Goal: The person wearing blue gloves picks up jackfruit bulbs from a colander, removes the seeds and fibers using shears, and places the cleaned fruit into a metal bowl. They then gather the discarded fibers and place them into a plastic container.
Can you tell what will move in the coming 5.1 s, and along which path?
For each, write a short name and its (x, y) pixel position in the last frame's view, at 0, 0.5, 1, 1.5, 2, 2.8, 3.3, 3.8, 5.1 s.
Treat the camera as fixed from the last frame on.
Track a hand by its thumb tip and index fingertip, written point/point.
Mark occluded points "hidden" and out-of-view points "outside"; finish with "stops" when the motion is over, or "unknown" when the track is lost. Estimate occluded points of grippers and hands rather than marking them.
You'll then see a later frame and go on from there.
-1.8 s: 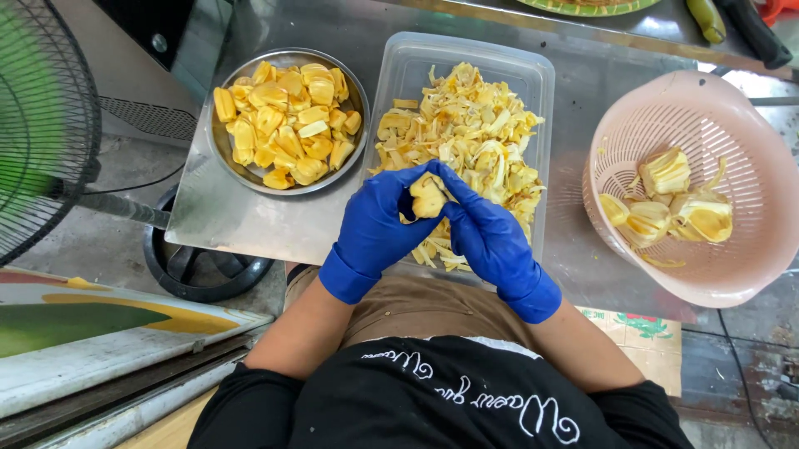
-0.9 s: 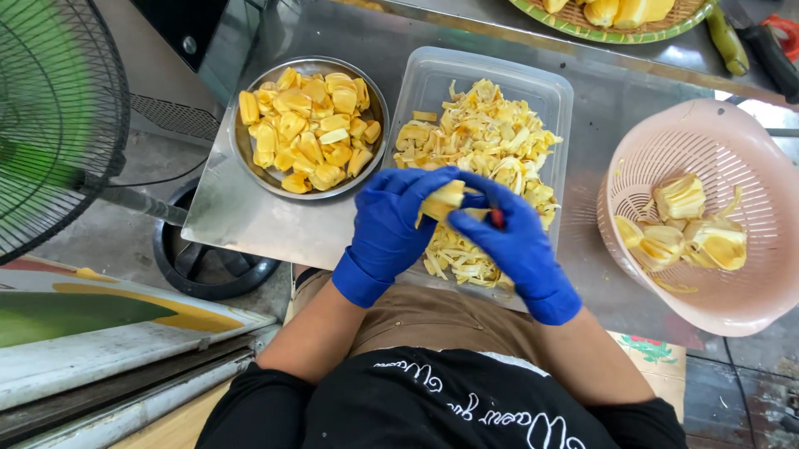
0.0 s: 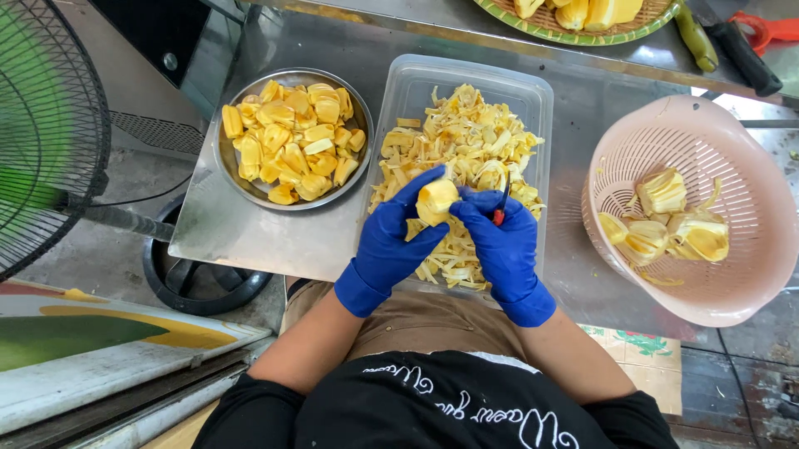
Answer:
small red-handled knife: (502, 206) (493, 196) (476, 207) (466, 189) (507, 197) (459, 203) (454, 195) (482, 213) hidden
yellow jackfruit bulb: (436, 201) (430, 194) (424, 195) (418, 187) (407, 179) (422, 189) (415, 183) (405, 184) (675, 11)
left hand: (446, 228)/(440, 170) (439, 221)/(431, 164) (434, 220)/(424, 166) (421, 209)/(417, 164) (408, 201)/(402, 155) (419, 210)/(415, 172) (412, 203)/(410, 165) (382, 181)/(422, 174) (331, 267)/(337, 241)
right hand: (459, 208)/(461, 199) (457, 197)/(453, 191) (446, 201)/(446, 197) (438, 208)/(450, 182) (476, 190)/(469, 194) (452, 203)/(458, 195) (434, 213)/(434, 174) (469, 219)/(462, 199) (681, 22)/outside

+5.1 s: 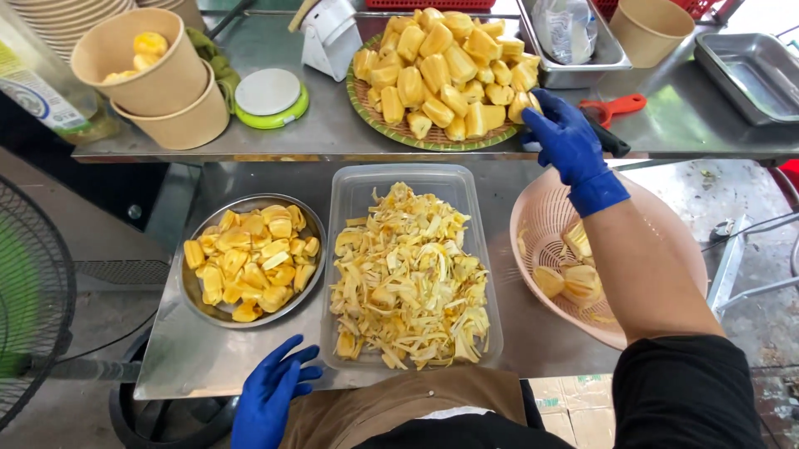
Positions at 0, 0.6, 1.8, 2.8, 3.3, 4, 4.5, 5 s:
small red-handled knife: hidden (536, 104) (530, 265) (387, 298) (391, 292) (398, 276) (402, 265) hidden
yellow jackfruit bulb: (523, 107) (498, 107) stops
yellow jackfruit bulb: (547, 281) (547, 281) (487, 278) (363, 291) (366, 293) (367, 295) (346, 283) (342, 270)
left hand: (294, 365)/(299, 338) (326, 346)/(329, 320) (436, 315)/(428, 259) (377, 294)/(360, 268) (379, 295)/(360, 275) (379, 295)/(356, 269) (369, 290)/(358, 260) (324, 271)/(346, 245)
right hand: (528, 115)/(538, 93) (503, 118)/(516, 95) (507, 294)/(489, 259) (395, 308)/(378, 267) (390, 307)/(380, 280) (389, 289)/(376, 274) (408, 269)/(393, 259) (403, 268)/(391, 240)

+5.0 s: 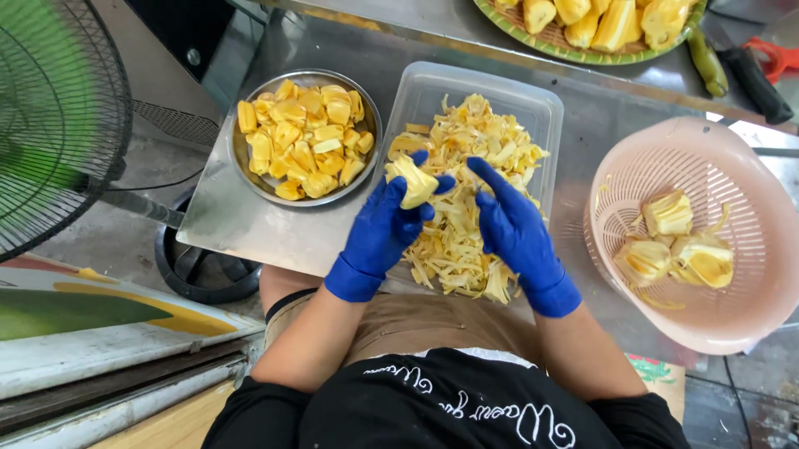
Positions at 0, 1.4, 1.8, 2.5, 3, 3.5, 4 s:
small red-handled knife: hidden (444, 226) (442, 219) (452, 217) (430, 204) (430, 198) hidden
yellow jackfruit bulb: (412, 182) (429, 198) (430, 207) (429, 203) (434, 207) (433, 212) (435, 219)
left hand: (393, 178)/(421, 156) (403, 186)/(431, 174) (410, 193)/(432, 191) (445, 233)/(428, 186) (437, 226)/(432, 185) (430, 226)/(428, 184) (430, 206)/(443, 185)
right hand: (481, 198)/(474, 163) (447, 237)/(452, 184) (447, 228)/(433, 171) (449, 222)/(445, 166) (451, 218)/(437, 167) (455, 222)/(435, 174) (482, 184)/(466, 176)

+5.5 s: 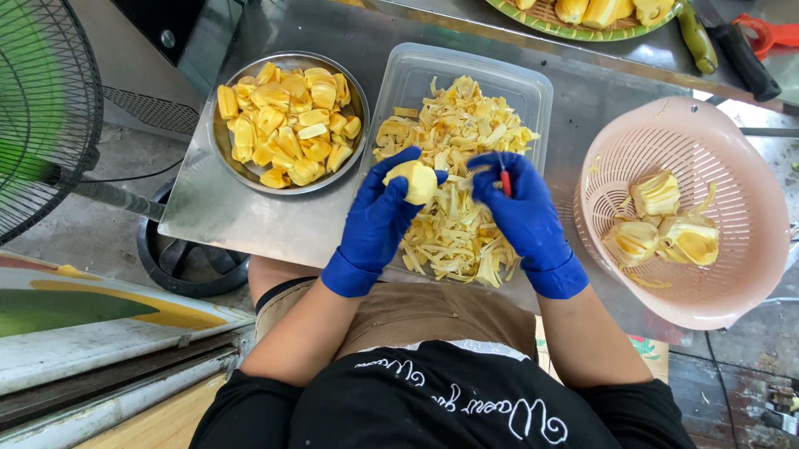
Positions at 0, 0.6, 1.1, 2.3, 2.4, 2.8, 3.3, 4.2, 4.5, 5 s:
small red-handled knife: (504, 177) (532, 163) hidden hidden hidden hidden hidden (501, 185) outside outside
yellow jackfruit bulb: (413, 182) (506, 166) (439, 184) (431, 183) (431, 186) (431, 192) (423, 218) (467, 172) outside outside
left hand: (402, 184)/(410, 150) (414, 171)/(447, 175) (425, 184)/(449, 164) (420, 188)/(437, 152) (418, 188)/(440, 157) (416, 191)/(448, 164) (417, 221)/(436, 167) (446, 210)/(430, 136) (430, 202)/(414, 136) (394, 207)/(384, 158)
right hand: (479, 178)/(475, 163) (531, 162)/(492, 139) (511, 162)/(487, 146) (471, 223)/(458, 188) (477, 226)/(460, 195) (487, 217)/(469, 185) (501, 190)/(486, 161) (464, 197)/(471, 159) outside outside

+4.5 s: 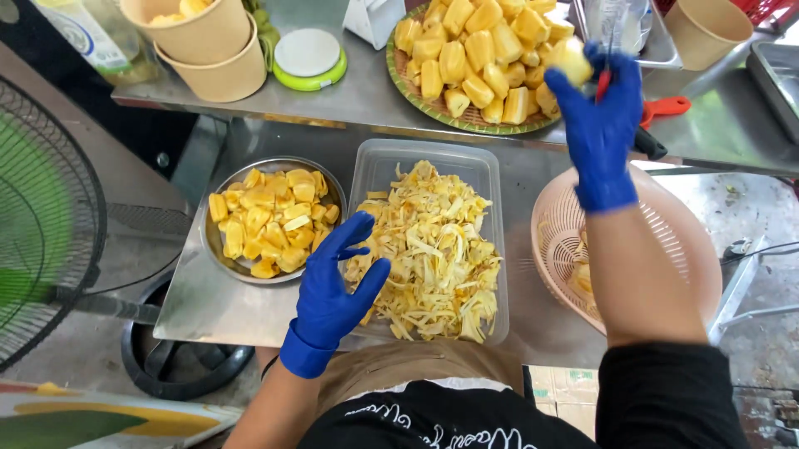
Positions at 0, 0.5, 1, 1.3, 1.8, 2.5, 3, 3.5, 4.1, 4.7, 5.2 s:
small red-handled knife: (605, 72) (582, 58) (630, 135) (631, 165) (637, 203) (546, 228) (553, 209) (560, 211) (532, 204) (470, 174) (496, 195)
yellow jackfruit bulb: (568, 62) (528, 77) stops
small jackfruit fiber scrap: hidden hidden hidden hidden (529, 228) (529, 228) (536, 216) (544, 204) (503, 217) hidden hidden
left hand: (387, 264)/(364, 212) (351, 274)/(336, 235) (272, 315)/(239, 277) (272, 316)/(239, 275) (309, 339)/(281, 293) (364, 384)/(324, 316) (396, 386)/(353, 325) (363, 357)/(325, 325) (355, 321)/(334, 299) (380, 305)/(365, 277) (398, 298)/(394, 269)
right hand: (548, 76)/(588, 53) (555, 55)/(564, 32) (597, 133)/(598, 117) (598, 165)/(597, 152) (616, 209)/(619, 197) (529, 240)/(536, 223) (540, 213)/(548, 202) (541, 209)/(557, 199) (514, 216)/(512, 198) (446, 193)/(443, 165) (614, 280)/(614, 237)

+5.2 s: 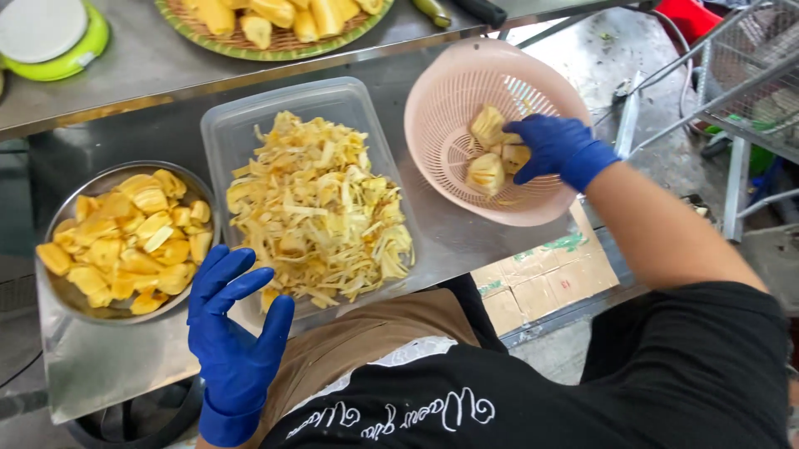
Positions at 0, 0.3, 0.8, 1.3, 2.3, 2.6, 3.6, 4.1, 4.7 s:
small red-handled knife: (359, 141) (381, 152) (421, 171) (384, 203) (390, 221) (387, 212) (372, 235) (362, 212) (395, 240)
large fibrous jackfruit bulb: (516, 155) (527, 143) (355, 192) (332, 225) (344, 237) (337, 242) (321, 226) (338, 241) (377, 203)
left hand: (288, 298)/(262, 274) (293, 302)/(272, 273) (373, 267)/(282, 172) (339, 231)/(316, 202) (340, 228)/(322, 213) (327, 225)/(311, 222) (348, 261)/(350, 227) (363, 255)/(352, 245) (305, 162)/(265, 152)
right hand: (519, 178)/(508, 135) (534, 152)/(533, 127) (385, 211)/(372, 156) (357, 205)/(351, 225) (354, 261)/(341, 206) (356, 243)/(347, 209) (336, 263)/(349, 193) (346, 236)/(330, 222) (407, 162)/(367, 166)

